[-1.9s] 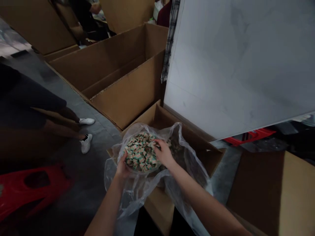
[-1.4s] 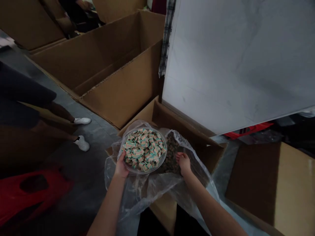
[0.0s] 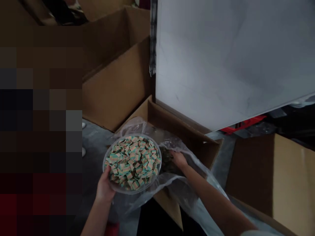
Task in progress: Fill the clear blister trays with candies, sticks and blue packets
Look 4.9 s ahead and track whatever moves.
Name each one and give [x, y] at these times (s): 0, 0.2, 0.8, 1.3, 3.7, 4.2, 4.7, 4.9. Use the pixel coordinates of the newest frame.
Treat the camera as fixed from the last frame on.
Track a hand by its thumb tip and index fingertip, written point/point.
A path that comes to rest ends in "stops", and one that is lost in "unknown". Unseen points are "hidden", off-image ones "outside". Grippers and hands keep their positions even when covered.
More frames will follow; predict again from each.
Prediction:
clear round bowl of tan and green packets: [132, 163] [132, 167] [141, 169] [134, 167] [165, 176] outside hidden hidden
left hand: [112, 168]/[116, 160] [111, 172]/[115, 164] [120, 171]/[127, 162] [115, 164]/[123, 154] [143, 172]/[148, 158] outside unknown
right hand: [174, 159]/[170, 152] [177, 161]/[171, 153] [139, 175]/[133, 154] [159, 172]/[164, 152] unknown

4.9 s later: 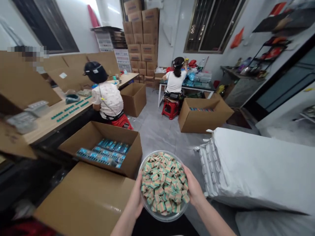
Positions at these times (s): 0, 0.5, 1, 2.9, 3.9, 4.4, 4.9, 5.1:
clear round bowl of tan and green packets: [164, 185] [167, 116] [160, 89] [154, 67] [135, 63] [125, 62] [112, 62] [107, 62]
left hand: [143, 176]/[151, 172] [155, 116]/[160, 117] [152, 87]/[156, 90] [151, 66]/[153, 68] [132, 63]/[133, 65] [122, 62]/[123, 63] [110, 62]/[110, 63] [104, 61]/[105, 63]
right hand: [184, 169]/[180, 165] [178, 108]/[176, 110] [167, 85]/[166, 88] unknown

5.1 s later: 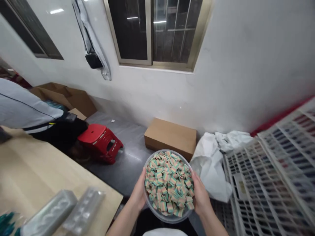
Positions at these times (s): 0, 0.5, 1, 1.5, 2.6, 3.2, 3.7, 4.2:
clear round bowl of tan and green packets: [169, 185] [137, 124] [117, 101] [106, 89] [66, 76] [57, 74] [43, 73] [36, 74]
left hand: [147, 168]/[156, 166] [124, 124]/[128, 126] [104, 100]/[110, 102] [96, 90]/[101, 91] [55, 75]/[58, 76] [47, 74]/[49, 75] [31, 73]/[35, 76] [25, 74]/[27, 76]
right hand: [190, 171]/[186, 166] [145, 110]/[143, 112] [123, 92]/[122, 95] [110, 83]/[110, 86] [68, 73]/[68, 73] [59, 70]/[58, 70] [45, 70]/[44, 70] [38, 70]/[36, 70]

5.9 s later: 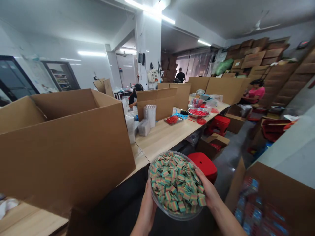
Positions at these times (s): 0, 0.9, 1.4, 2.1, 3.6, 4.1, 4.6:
clear round bowl of tan and green packets: [177, 184] [209, 189] [219, 165] [180, 141] hidden [166, 122] [166, 122]
right hand: [195, 171]/[191, 162] [242, 184]/[237, 177] [243, 160]/[241, 159] [197, 131]/[191, 133] [196, 143]/[194, 143] unknown

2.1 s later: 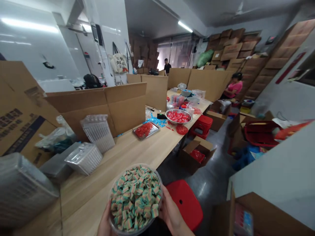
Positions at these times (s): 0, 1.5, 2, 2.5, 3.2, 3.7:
clear round bowl of tan and green packets: [136, 199] hidden [130, 137] [130, 137] hidden hidden
right hand: [166, 187]/[157, 182] [171, 180]/[168, 181] unknown

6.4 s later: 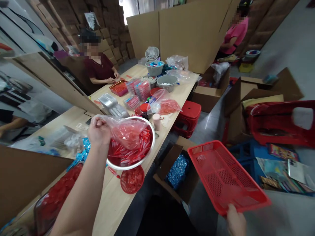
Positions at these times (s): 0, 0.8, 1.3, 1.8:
red rectangular plastic basket: [225, 176] [202, 172] [201, 168] [189, 159]
clear plastic bag of red candies: [125, 132] [122, 145] [120, 153] hidden
left hand: [99, 116]/[96, 124] [137, 159]/[120, 150] [137, 180]/[116, 178] [176, 185]/[171, 177]
right hand: [230, 203]/[227, 202] [214, 186]/[220, 180] [212, 179]/[218, 174] [197, 169]/[196, 160]

